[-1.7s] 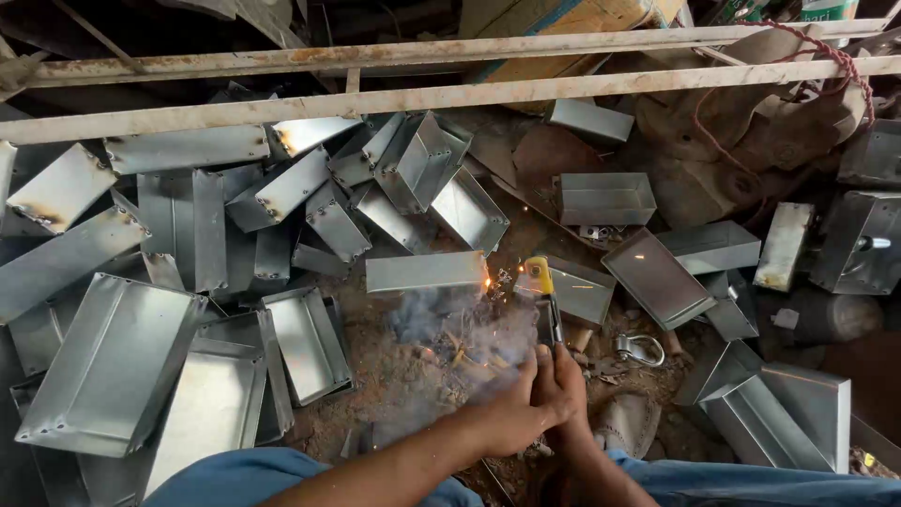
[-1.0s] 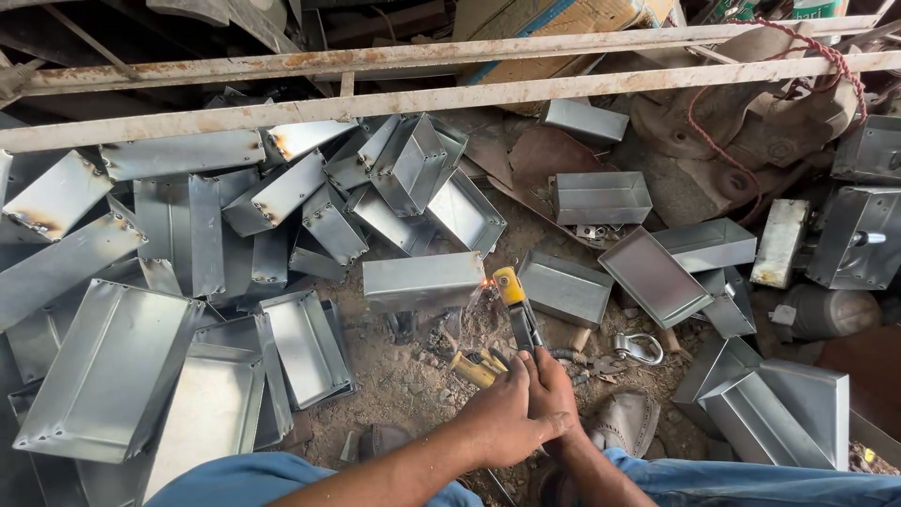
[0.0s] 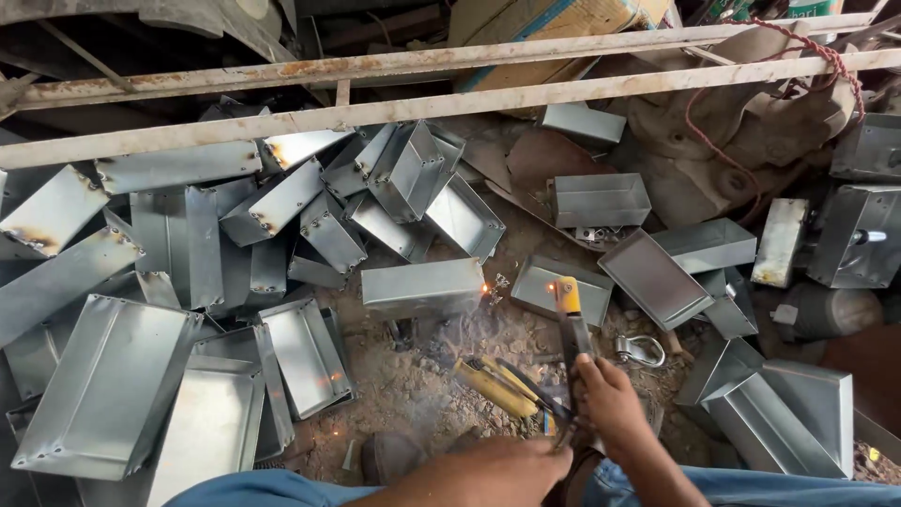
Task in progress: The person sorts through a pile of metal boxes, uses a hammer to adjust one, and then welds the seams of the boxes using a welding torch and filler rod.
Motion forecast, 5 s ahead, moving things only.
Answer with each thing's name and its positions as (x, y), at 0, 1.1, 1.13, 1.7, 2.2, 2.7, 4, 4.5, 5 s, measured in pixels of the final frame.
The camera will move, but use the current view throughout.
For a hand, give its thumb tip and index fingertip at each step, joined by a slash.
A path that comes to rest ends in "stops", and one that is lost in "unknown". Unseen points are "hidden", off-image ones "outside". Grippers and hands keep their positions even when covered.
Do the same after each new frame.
yellow and black electrode holder: (573, 327) (615, 368) (616, 368) (582, 375) (576, 372) (579, 359) (569, 364) (559, 370) (564, 362)
left hand: outside/(553, 464) (529, 506)/(546, 480) (528, 506)/(546, 478) outside/(541, 483) outside/(533, 484) outside/(537, 487) outside/(491, 472) outside (261, 489)/(261, 471)
right hand: (582, 361)/(576, 378) (614, 383)/(643, 375) (614, 383)/(641, 377) (601, 386)/(609, 385) (579, 396)/(590, 391) (590, 378)/(601, 369) (582, 384)/(597, 373) (575, 379)/(595, 378) (573, 372)/(593, 376)

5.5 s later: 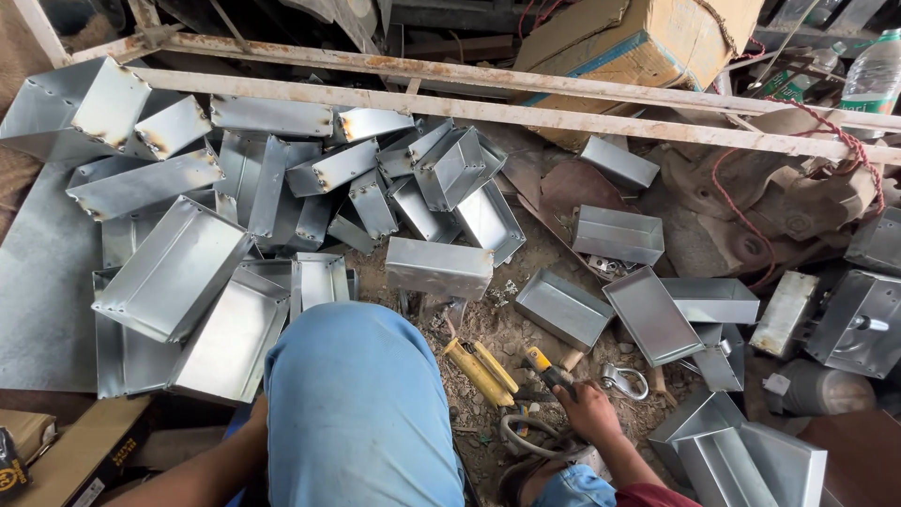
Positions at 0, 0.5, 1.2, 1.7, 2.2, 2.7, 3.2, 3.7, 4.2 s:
yellow and black electrode holder: (552, 376) (581, 361) (626, 367) (630, 370) (627, 371) (627, 375) (647, 364) (608, 378) (602, 408)
left hand: (310, 418)/(308, 403) (359, 403)/(359, 380) (303, 390)/(295, 391) (297, 387)/(282, 392) (296, 414)/(272, 403) (313, 421)/(297, 422) (312, 413)/(306, 399) (313, 403)/(304, 409) (323, 379)/(319, 381)
right hand: (557, 387)/(575, 400) (598, 370)/(594, 391) (635, 381)/(623, 385) (644, 382)/(631, 386) (640, 384)/(628, 388) (640, 386)/(627, 389) (666, 385)/(648, 376) (620, 399)/(609, 401) (605, 421)/(619, 436)

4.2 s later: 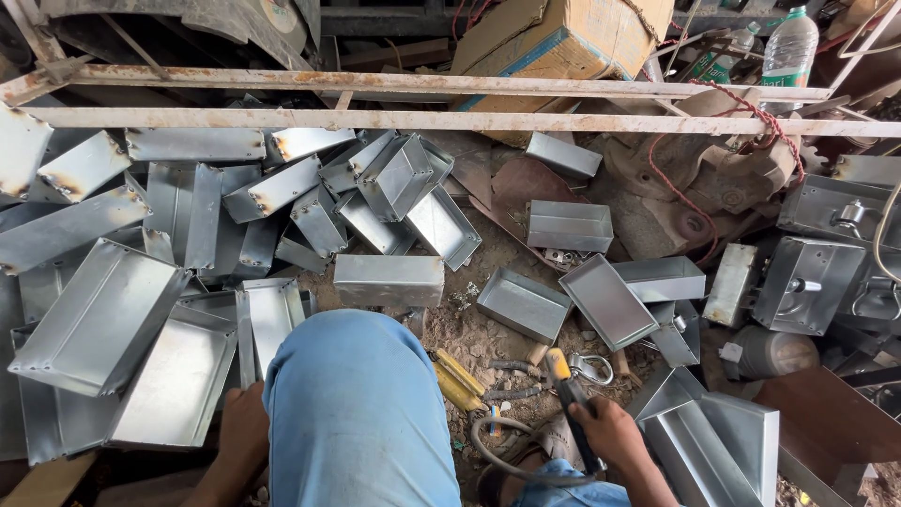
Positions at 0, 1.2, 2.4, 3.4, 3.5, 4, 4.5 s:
yellow and black electrode holder: (569, 393) (580, 333) (548, 328) (537, 322) (537, 323) (648, 365) (641, 370)
long welding rod: hidden (370, 251) (371, 271) (363, 287) (364, 273) (551, 265) (556, 282)
narrow galvanized metal box: (389, 279) (389, 279) (389, 279) (389, 279) (389, 279) (395, 275) (392, 297)
left hand: (286, 404)/(282, 406) (486, 281)/(502, 286) (488, 279)/(499, 269) (500, 283)/(501, 270) (492, 277)/(498, 266) (406, 252)/(409, 247) (391, 300)/(385, 291)
right hand: (572, 405)/(587, 418) (601, 368)/(569, 338) (531, 350)/(521, 341) (518, 353)/(516, 359) (525, 356)/(513, 369) (658, 386)/(637, 401) (643, 383)/(624, 387)

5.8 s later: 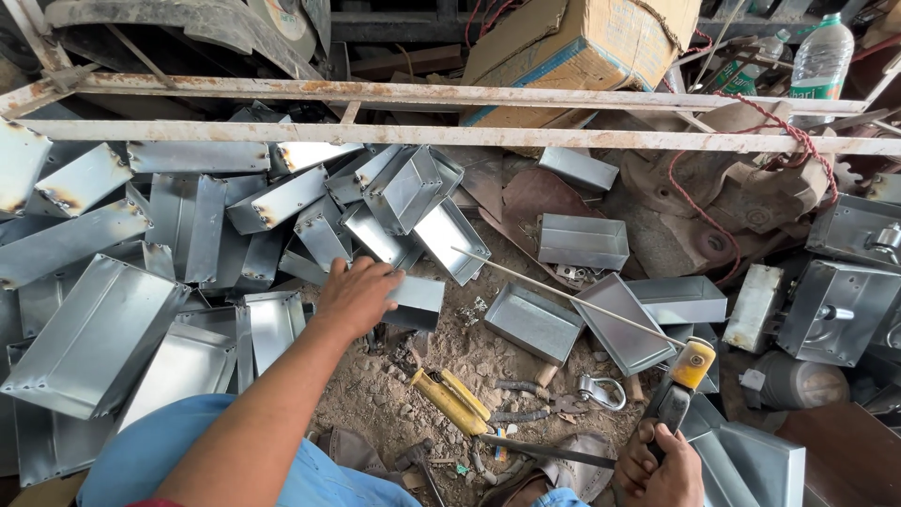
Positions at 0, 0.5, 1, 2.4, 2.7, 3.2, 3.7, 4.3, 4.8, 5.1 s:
yellow and black electrode holder: (676, 396) (713, 332) (692, 369) (678, 386) (676, 381) (679, 383) (676, 374) (685, 375) (675, 379) (677, 383)
long welding rod: (570, 296) (577, 256) (571, 292) (551, 312) (554, 313) (554, 309) (552, 307) (575, 305) (550, 307) (552, 310)
left hand: (395, 311)/(398, 275) (391, 300)/(392, 265) (385, 296)/(395, 262) (377, 305)/(383, 267) stops
right hand: (658, 423)/(645, 431) (700, 373)/(677, 389) (675, 400)/(656, 418) (659, 416)/(652, 431) (661, 415)/(648, 430) (663, 416)/(650, 434) (663, 410)/(646, 433) (669, 405)/(654, 422) (657, 411)/(644, 429) (659, 409)/(648, 432)

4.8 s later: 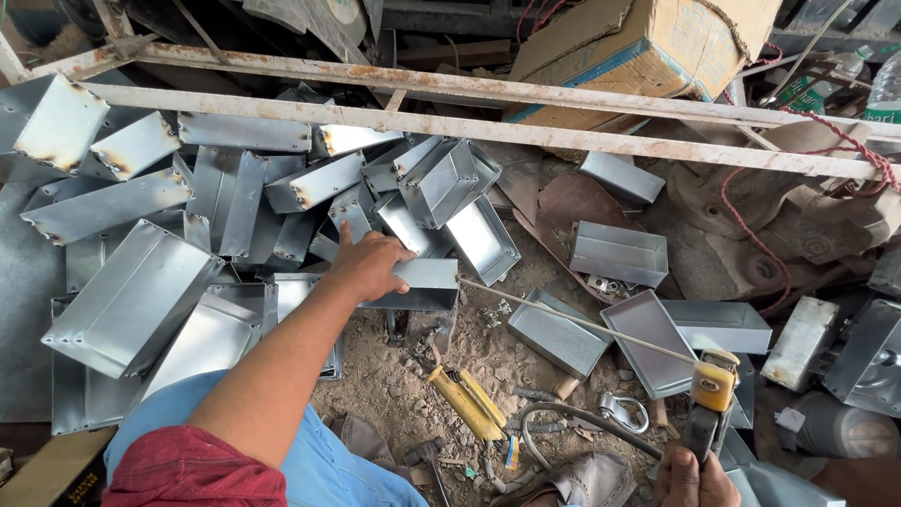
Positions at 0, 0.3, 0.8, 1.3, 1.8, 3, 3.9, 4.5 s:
yellow and black electrode holder: (707, 414) (709, 419) (710, 411) (711, 412) (733, 418) (722, 421) (730, 422) (716, 416)
long welding rod: (579, 321) (580, 324) (580, 318) (580, 321) (620, 321) (593, 327) (605, 330) (585, 327)
right hand: (684, 445)/(667, 462) (686, 444)/(670, 466) (689, 443)/(672, 461) (690, 444)/(674, 461) (708, 447)/(691, 454) (697, 454)/(684, 468) (701, 453)/(690, 467) (693, 449)/(680, 466)

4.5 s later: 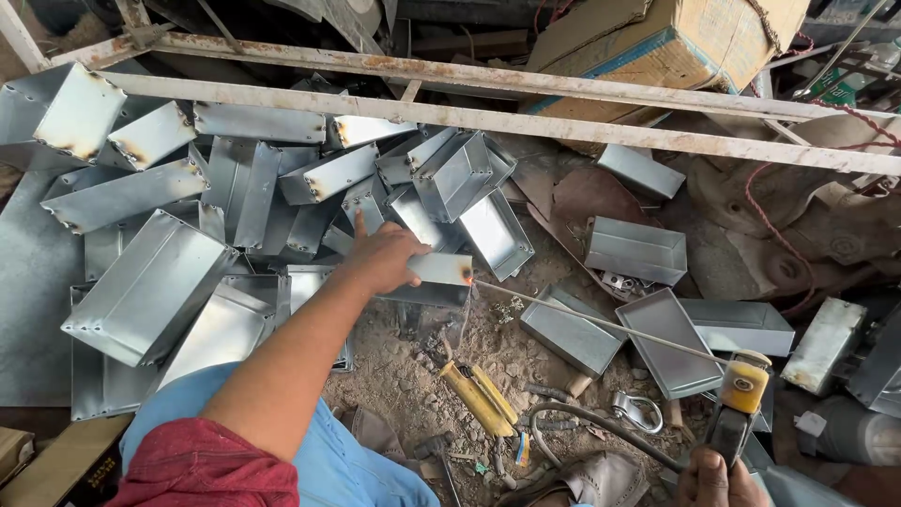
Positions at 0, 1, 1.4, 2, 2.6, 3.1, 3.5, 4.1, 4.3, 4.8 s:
yellow and black electrode holder: (735, 415) (735, 417) (745, 420) (733, 419) (736, 419) (733, 418) (756, 420) (738, 416) (735, 419) (731, 419)
long welding rod: (601, 321) (603, 322) (627, 322) (602, 323) (606, 320) (612, 326) (636, 317) (610, 316) (605, 319) (602, 321)

